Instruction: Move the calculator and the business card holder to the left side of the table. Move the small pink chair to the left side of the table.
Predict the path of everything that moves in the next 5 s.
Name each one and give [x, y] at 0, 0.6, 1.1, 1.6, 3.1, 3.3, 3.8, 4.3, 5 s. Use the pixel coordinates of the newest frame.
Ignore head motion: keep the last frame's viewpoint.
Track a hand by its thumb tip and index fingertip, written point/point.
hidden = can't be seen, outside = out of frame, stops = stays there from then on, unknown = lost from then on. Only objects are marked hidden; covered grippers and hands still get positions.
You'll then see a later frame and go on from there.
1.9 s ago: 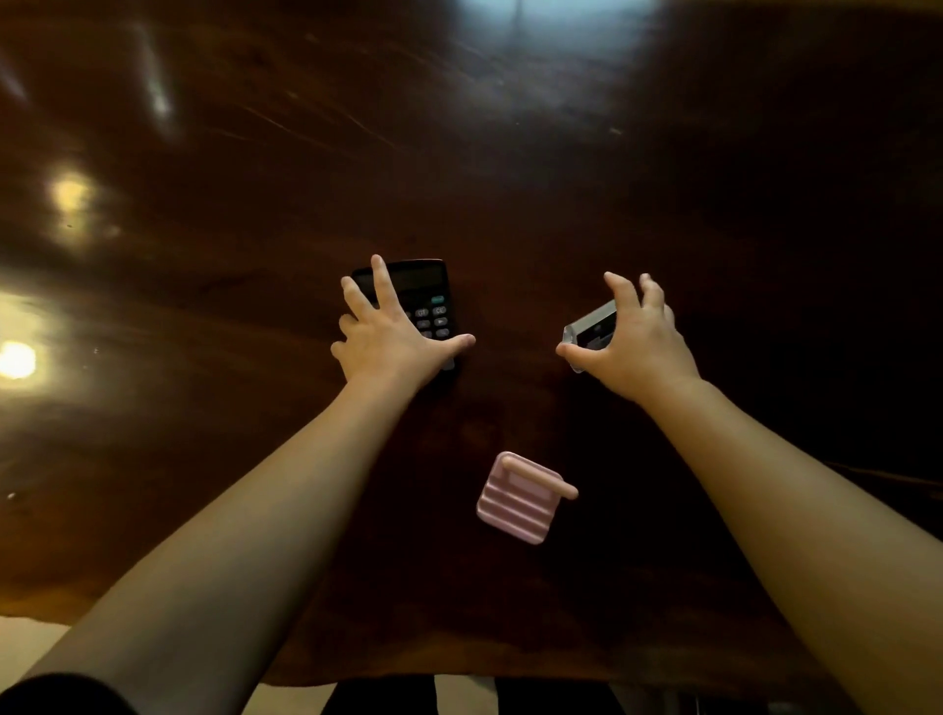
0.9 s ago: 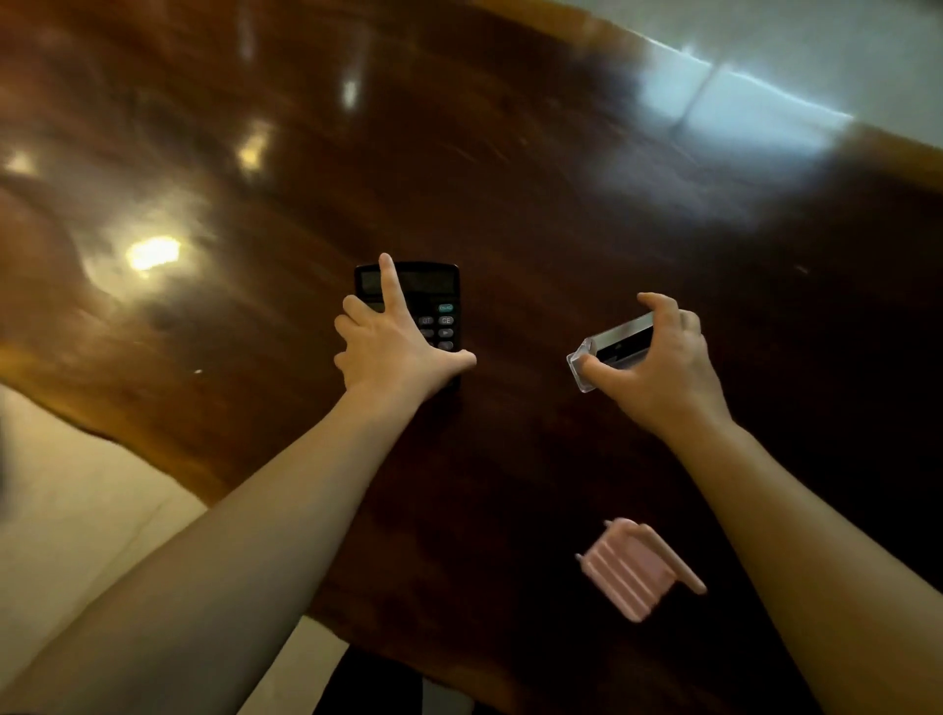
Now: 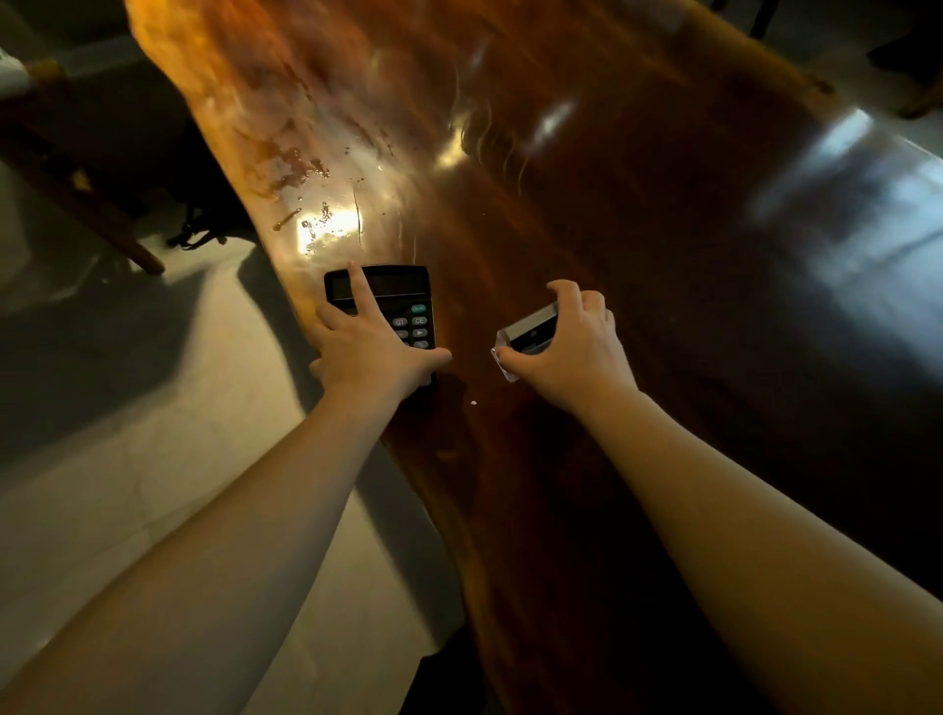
clear business card holder: [533, 341] [476, 341] [486, 341] stops
small pink chair: outside outside outside outside outside [849, 709] [675, 467] [577, 359] [573, 355]
left hand: [450, 350]/[348, 262] [452, 351]/[352, 277] [530, 401]/[467, 331] [831, 636]/[788, 506] outside/[766, 569] [727, 650]/[678, 502] [569, 549]/[506, 435] [521, 518]/[465, 414] [565, 528]/[521, 415]
right hand: [498, 348]/[552, 279] [443, 347]/[492, 286] [599, 401]/[653, 342] [918, 656]/outside outside outside/[932, 670] [659, 509]/[713, 408] [572, 393]/[592, 297] [599, 434]/[660, 352]

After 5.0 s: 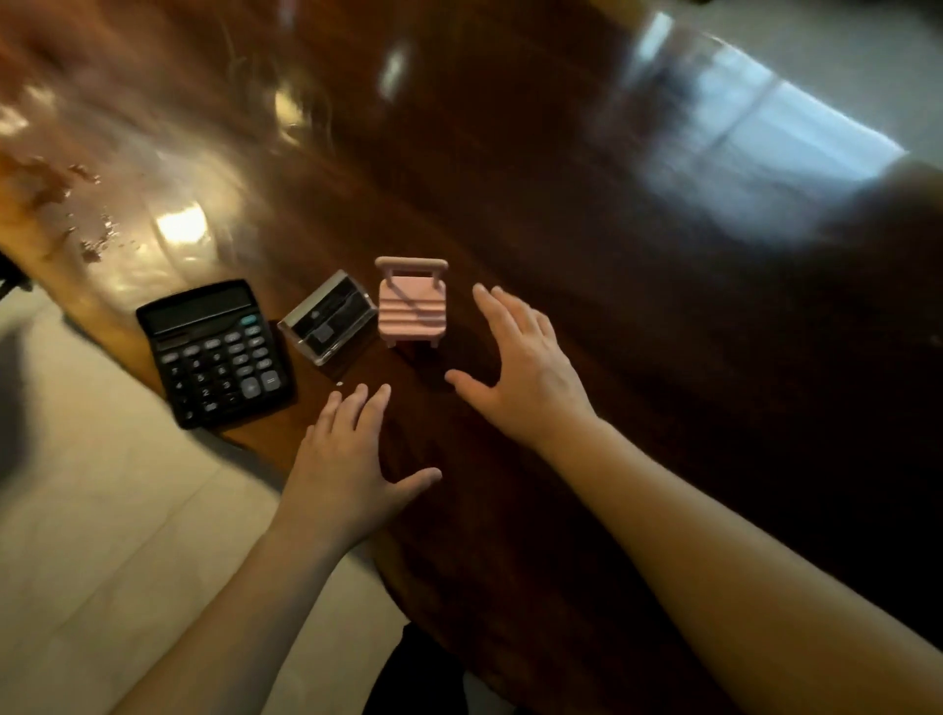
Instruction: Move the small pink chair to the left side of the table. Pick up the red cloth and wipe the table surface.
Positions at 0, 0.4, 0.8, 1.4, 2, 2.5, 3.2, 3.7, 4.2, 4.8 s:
left hand: [440, 472]/[380, 381] [594, 498]/[554, 377] outside unknown
right hand: [449, 375]/[480, 281] [665, 500]/[706, 414] outside unknown

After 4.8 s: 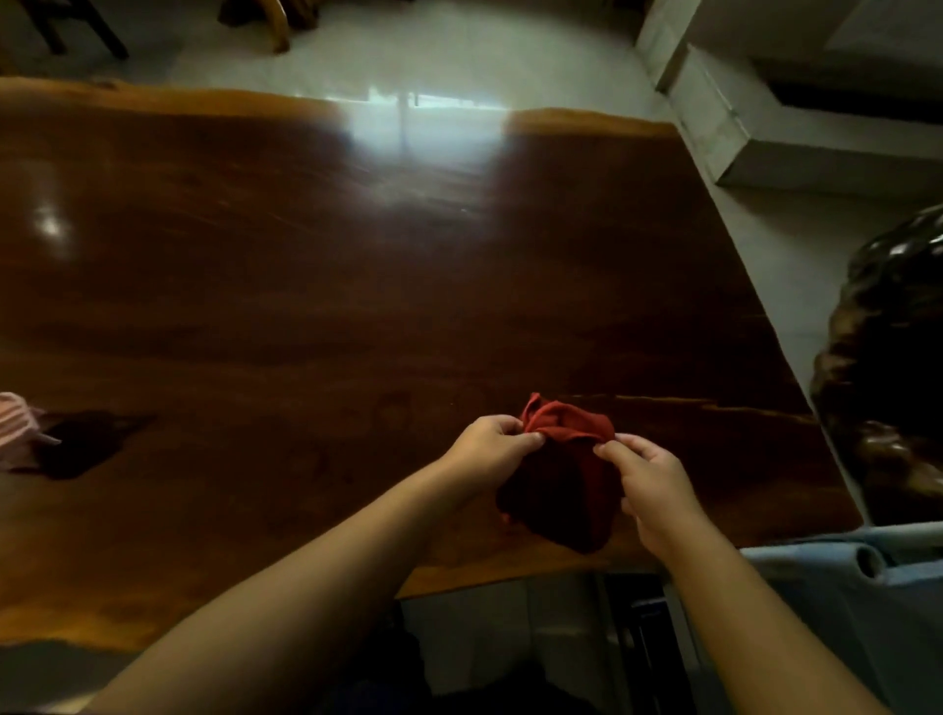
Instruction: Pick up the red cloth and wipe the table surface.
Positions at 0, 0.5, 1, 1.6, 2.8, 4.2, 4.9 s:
red cloth: [560, 472] [553, 413] [543, 418] [438, 415] [482, 506] [341, 506] [510, 513]
left hand: [543, 434]/[542, 443] [535, 407]/[509, 394] [406, 477]/[357, 436] [303, 544]/[206, 520] [412, 523]/[360, 449] [310, 571]/[225, 497] [413, 506]/[366, 432]
right hand: [596, 445]/[600, 432] [582, 399]/[591, 381] [527, 419]/[541, 389] [405, 427]/[407, 394] [460, 523]/[447, 486] [298, 545]/[288, 490] [490, 537]/[481, 480]

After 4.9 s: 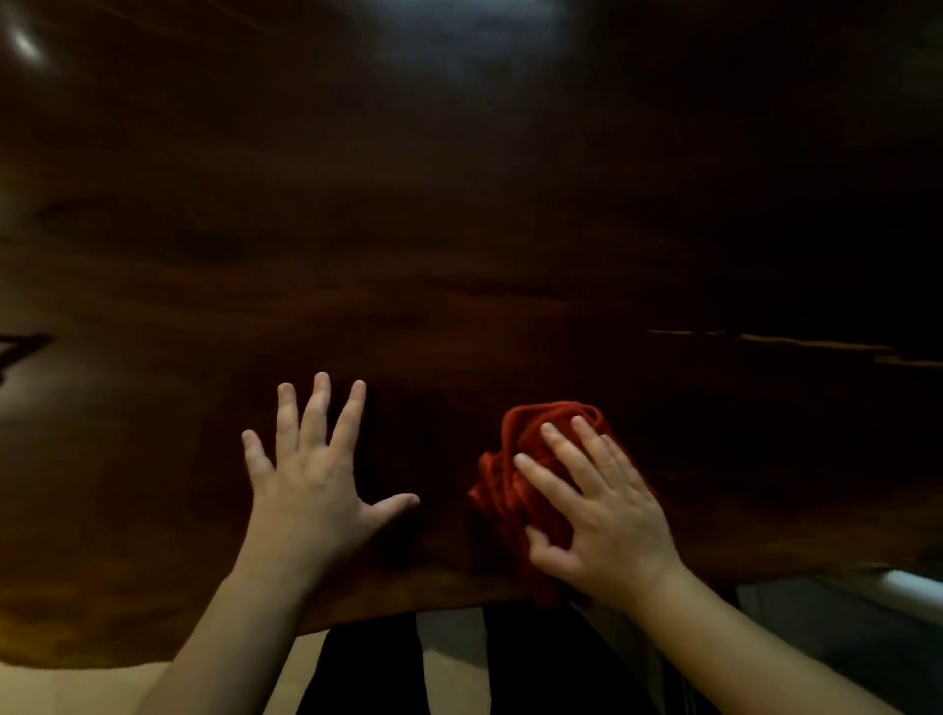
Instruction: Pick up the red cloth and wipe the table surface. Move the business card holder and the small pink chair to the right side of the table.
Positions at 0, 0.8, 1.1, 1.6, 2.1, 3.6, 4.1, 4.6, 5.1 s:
clear business card holder: outside outside outside outside outside outside outside [354, 196] [530, 209]
small pink chair: outside outside outside outside outside outside [135, 224] [489, 189] [626, 228]
red cloth: [557, 486] [469, 375] [419, 423] [399, 441] [416, 460] stops
left hand: [419, 496]/[353, 378] [328, 530]/[233, 434] [300, 538]/[198, 450] [281, 552]/[155, 497] outside outside outside [349, 217]/[359, 151] [514, 222]/[541, 172]
right hand: [530, 533]/[523, 453] [400, 398]/[425, 326] [356, 477]/[356, 397] [355, 508]/[343, 413] [126, 475]/[126, 359] outside [155, 275]/[36, 114] [497, 237]/[513, 81] [642, 276]/[658, 147]

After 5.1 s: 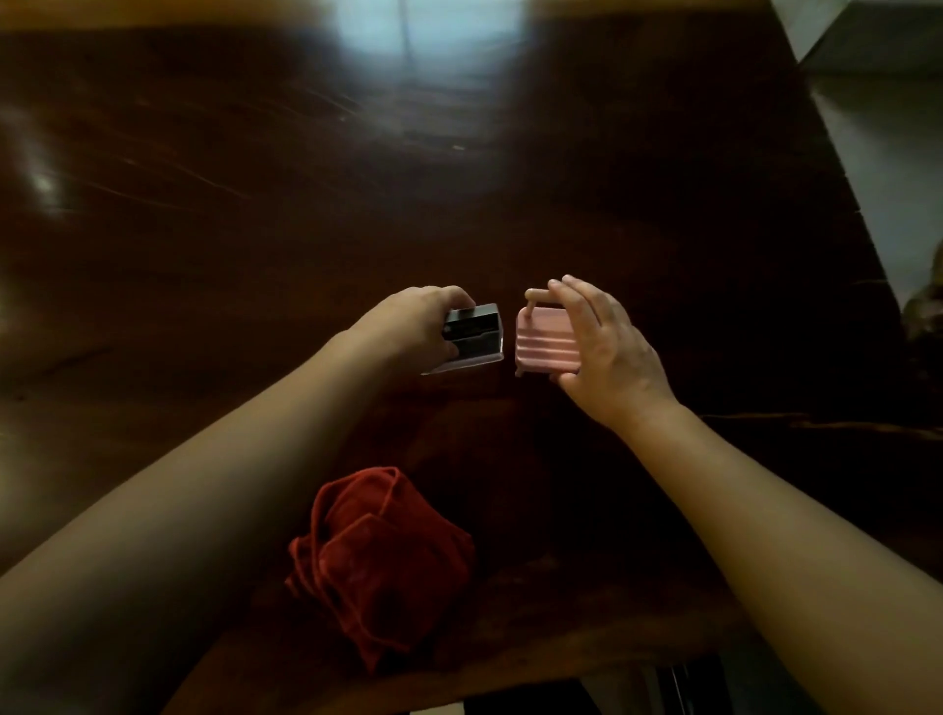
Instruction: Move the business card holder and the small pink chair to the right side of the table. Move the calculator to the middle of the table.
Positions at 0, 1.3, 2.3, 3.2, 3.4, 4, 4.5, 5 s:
black calculator: hidden hidden outside [92, 423] [228, 372] [380, 334] [379, 337] [378, 342]
clear business card holder: [463, 338] [479, 351] stops
left hand: [451, 347]/[471, 303] [219, 419]/[154, 358] outside [145, 444]/outside [281, 400]/[147, 352] [436, 369]/[333, 304] [427, 368]/[321, 317] [317, 488]/[275, 439]
right hand: [567, 380]/[559, 283] [382, 421]/[392, 342] outside [219, 493]/[225, 409] [324, 469]/[339, 390] [442, 463]/[463, 391] [428, 468]/[449, 396] [416, 496]/[434, 422]

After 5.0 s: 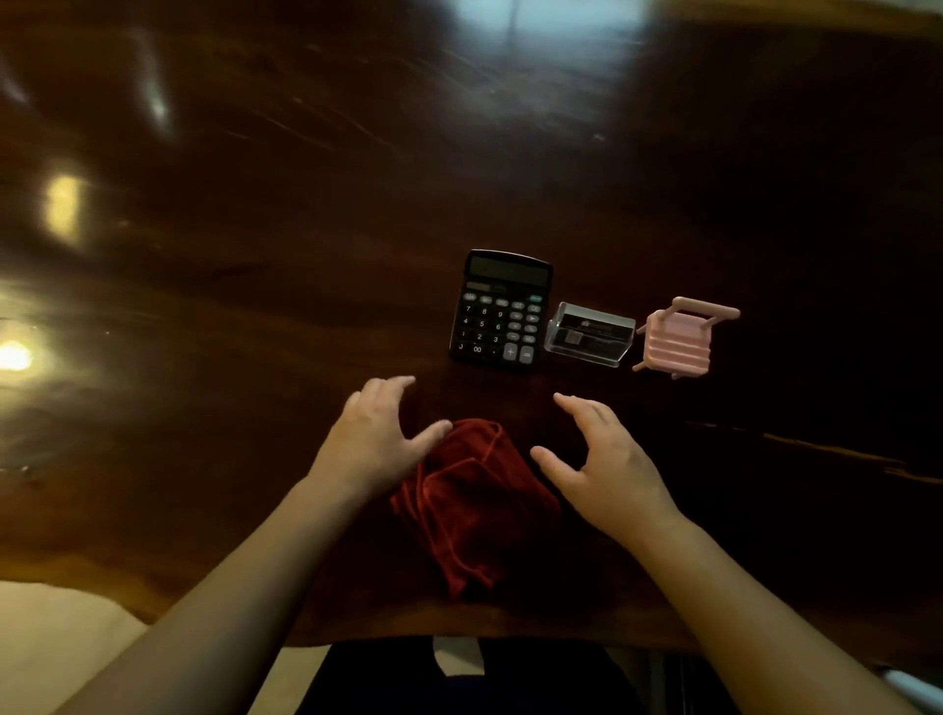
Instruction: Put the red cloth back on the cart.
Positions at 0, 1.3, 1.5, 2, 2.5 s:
red cloth: [473, 501] [489, 529] [506, 583] outside outside
left hand: [449, 423]/[409, 373] [444, 521]/[451, 507] [456, 577]/[471, 555] outside outside
right hand: [536, 449]/[558, 388] [516, 567]/[514, 538] [558, 657]/[556, 623] outside outside

